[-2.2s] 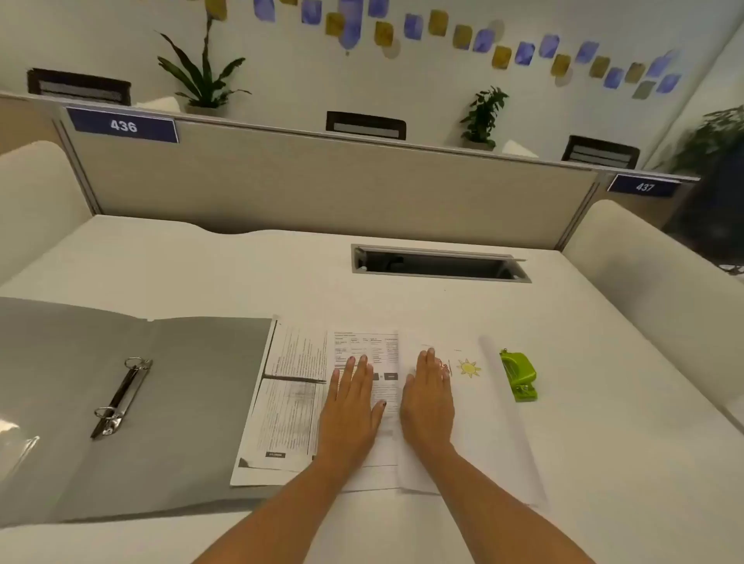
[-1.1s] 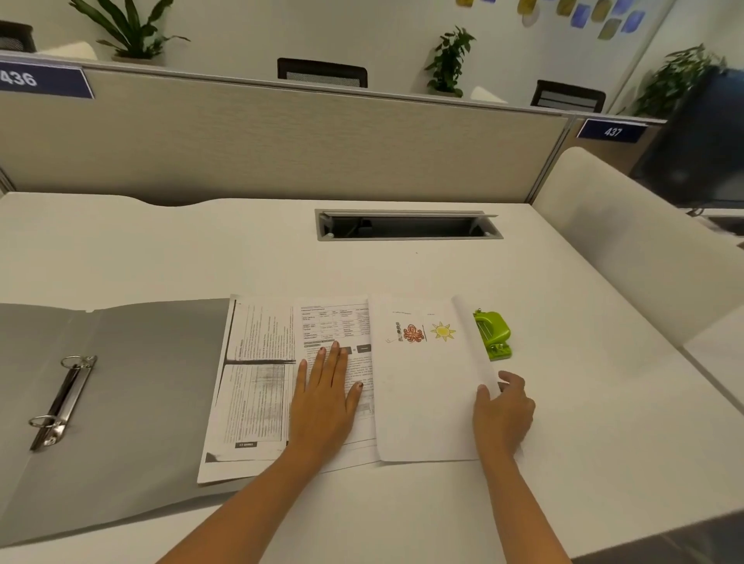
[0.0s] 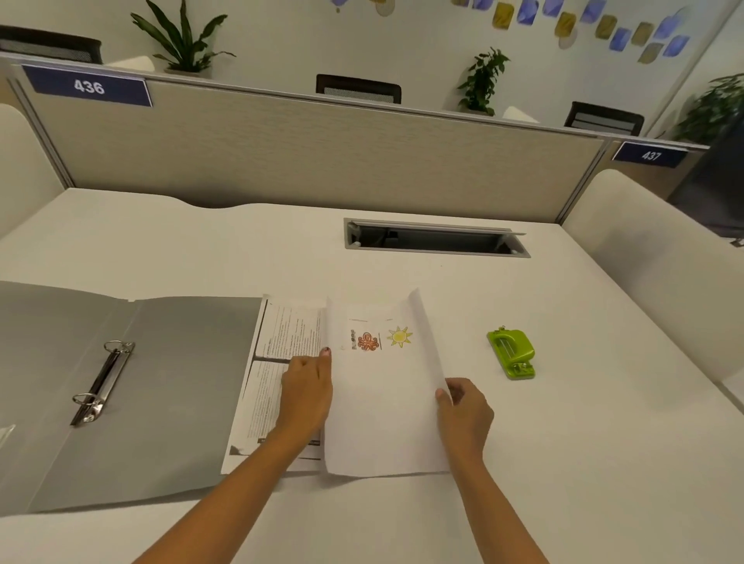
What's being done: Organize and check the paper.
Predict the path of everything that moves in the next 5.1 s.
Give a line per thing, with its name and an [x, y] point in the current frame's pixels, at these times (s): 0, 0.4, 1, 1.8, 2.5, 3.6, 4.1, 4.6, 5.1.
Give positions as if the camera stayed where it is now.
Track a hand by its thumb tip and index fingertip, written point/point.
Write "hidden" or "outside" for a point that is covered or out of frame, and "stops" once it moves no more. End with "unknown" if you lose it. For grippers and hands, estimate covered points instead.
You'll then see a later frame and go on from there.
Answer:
stack of white paper with sun and octopus pictures: [385, 386] [374, 387] [370, 388] [393, 263] [378, 297] [316, 390] [327, 371] [363, 271] [379, 289]
left hand: [322, 349]/[328, 369] [331, 354]/[328, 355] [330, 352]/[313, 338] [306, 276]/[315, 269] [308, 304]/[313, 294] [258, 371]/[253, 356] [270, 344]/[268, 333] [295, 284]/[295, 279] [309, 281]/[314, 274]
right hand: [442, 390]/[443, 382] [430, 396]/[437, 389] [433, 393]/[440, 384] [431, 310]/[451, 293] [434, 319]/[435, 309] [367, 360]/[368, 357] [371, 363]/[368, 363] [415, 294]/[437, 276] [437, 293]/[442, 284]

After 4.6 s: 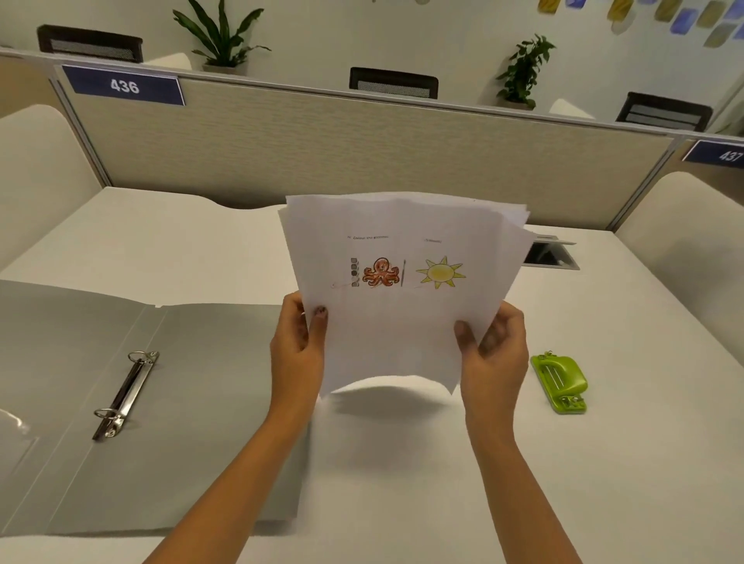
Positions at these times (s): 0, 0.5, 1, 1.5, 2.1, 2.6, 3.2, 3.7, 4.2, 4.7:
stack of white paper with sun and octopus pictures: [398, 293] [417, 317] [421, 320] [409, 326] [405, 322] [420, 342] [441, 346] [432, 339] [423, 315] [406, 315]
left hand: [323, 306]/[323, 299] [338, 306]/[343, 297] [350, 319]/[355, 298] [337, 320]/[345, 325] [351, 350]/[355, 339] [311, 290]/[312, 277] [351, 326]/[348, 308] [339, 333]/[342, 323] [329, 274]/[334, 269] [359, 234]/[365, 219]
right hand: [456, 322]/[482, 302] [483, 325]/[491, 316] [484, 339]/[479, 330] [474, 340]/[476, 339] [452, 363]/[454, 345] [488, 349]/[486, 343] [499, 371]/[494, 380] [496, 380]/[489, 389] [505, 358]/[554, 341] [474, 296]/[476, 280]

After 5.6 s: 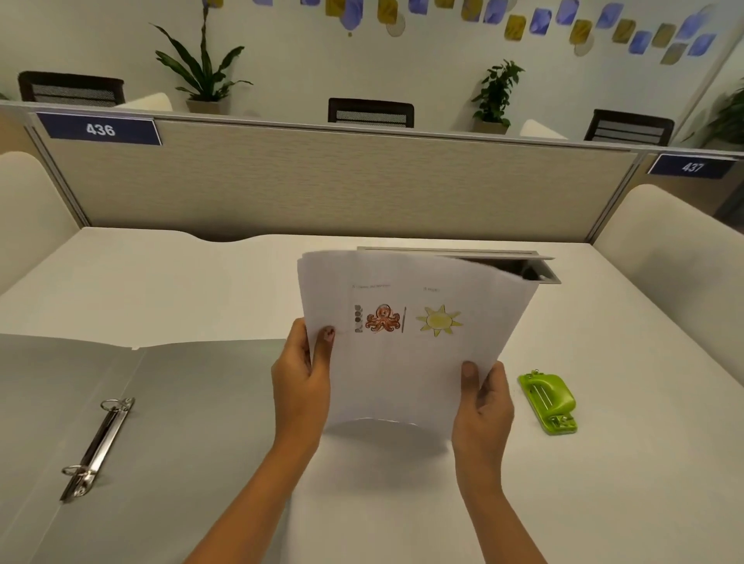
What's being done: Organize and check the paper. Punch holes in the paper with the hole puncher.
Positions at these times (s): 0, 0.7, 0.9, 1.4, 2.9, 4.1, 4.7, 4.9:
stack of white paper with sun and octopus pictures: [405, 343] [402, 351] [401, 346] [404, 345] [382, 413] [395, 341] [415, 364] [445, 390]
left hand: [329, 330]/[333, 322] [318, 356]/[329, 353] [314, 360]/[328, 360] [318, 365]/[327, 356] [386, 341]/[388, 332] [338, 360]/[339, 359] [373, 362]/[375, 369] [406, 379]/[407, 386]
right hand: [473, 363]/[463, 362] [458, 394]/[452, 383] [458, 395]/[452, 383] [454, 402]/[449, 388] [412, 341]/[405, 313] [457, 382]/[447, 378] [487, 378]/[490, 362] [517, 398]/[517, 377]

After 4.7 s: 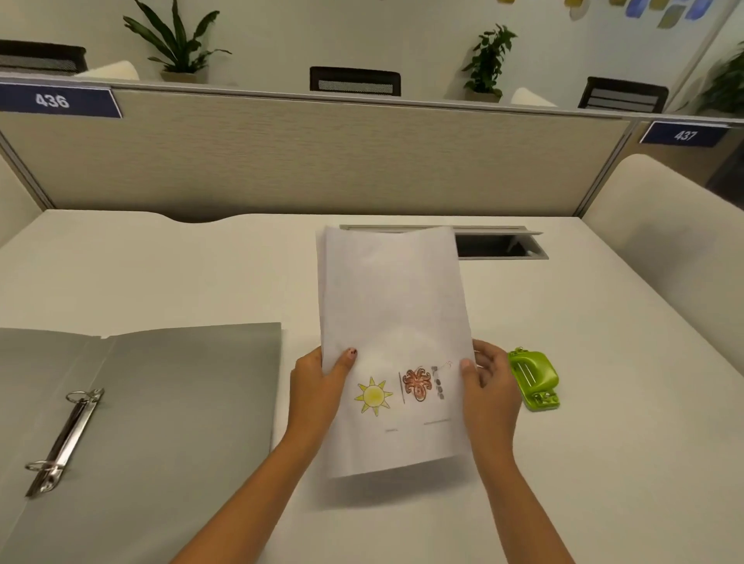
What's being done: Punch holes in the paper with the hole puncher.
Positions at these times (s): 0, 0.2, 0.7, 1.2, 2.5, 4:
stack of white paper with sun and octopus pictures: [395, 347] [426, 371] [465, 396] [464, 400] [466, 404] [467, 395]
left hand: [351, 346]/[353, 352] [386, 361]/[388, 369] [422, 382]/[424, 390] [422, 384]/[423, 398] [423, 386]/[426, 397] [430, 380]/[427, 398]
right hand: [469, 358]/[472, 342] [499, 378]/[499, 356] [560, 390]/[558, 373] [546, 374]/[551, 352] [544, 375]/[550, 355] [545, 413]/[548, 412]

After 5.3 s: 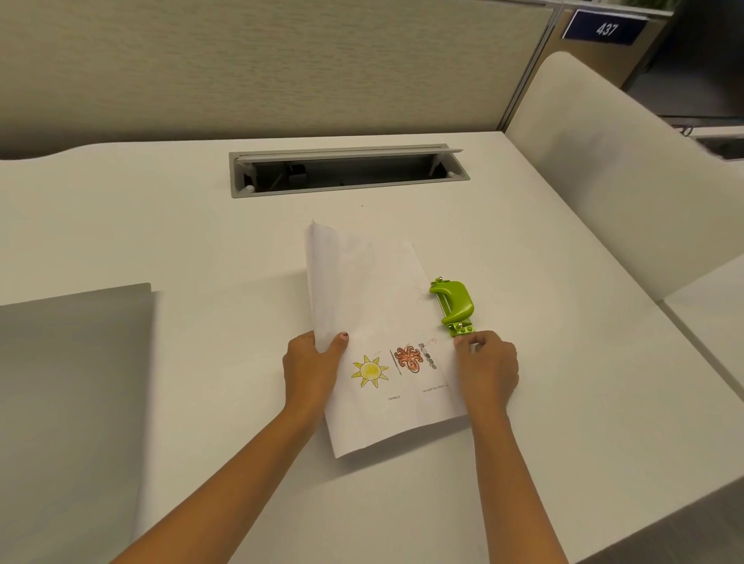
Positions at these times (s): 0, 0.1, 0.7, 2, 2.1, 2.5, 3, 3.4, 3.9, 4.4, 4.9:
stack of white paper with sun and octopus pictures: [381, 340] [382, 339] [384, 333] [388, 330] [389, 331] [389, 328] [367, 342] [361, 348] [363, 356] [362, 355] [365, 350]
green hole puncher: [453, 306] [453, 306] [456, 301] [454, 310] [454, 311] [454, 312] [441, 327] [439, 332] [438, 332] [442, 340] [442, 340]
left hand: [341, 330]/[343, 342] [344, 330]/[344, 340] [342, 327]/[344, 337] [344, 321]/[344, 332] [343, 323]/[345, 335] [342, 320]/[344, 330] [321, 331]/[321, 344] [313, 337]/[313, 352] stops
right hand: [469, 334]/[470, 339] [471, 330]/[480, 327] [456, 303]/[466, 287] [428, 277]/[429, 267] [431, 278]/[429, 269] [429, 275]/[433, 274] [414, 287]/[435, 289] [411, 294]/[413, 293] [404, 293]/[409, 293] [406, 308]/[407, 289] [413, 311]/[413, 288]

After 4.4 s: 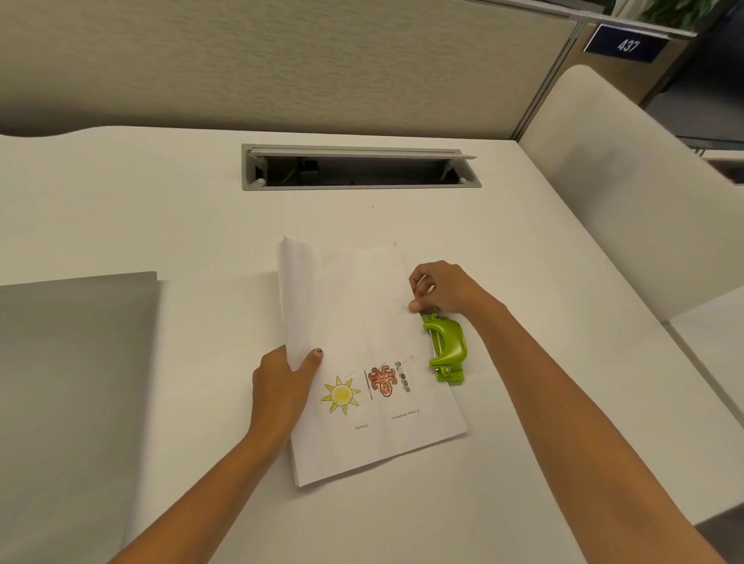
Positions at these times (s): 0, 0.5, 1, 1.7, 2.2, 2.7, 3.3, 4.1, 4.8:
stack of white paper with sun and octopus pictures: [365, 358] [369, 353] [371, 351] [373, 361] [378, 362] stops
left hand: [315, 344]/[316, 357] [320, 340]/[319, 354] [324, 339]/[322, 350] [328, 345]/[326, 357] [332, 346]/[330, 355] stops
right hand: [412, 313]/[414, 294] [419, 316]/[420, 293] [429, 315]/[426, 291] [443, 335]/[455, 334] [455, 332]/[460, 327] [453, 338]/[462, 339] [448, 339]/[467, 341] [447, 346]/[462, 350] [452, 335]/[467, 329]

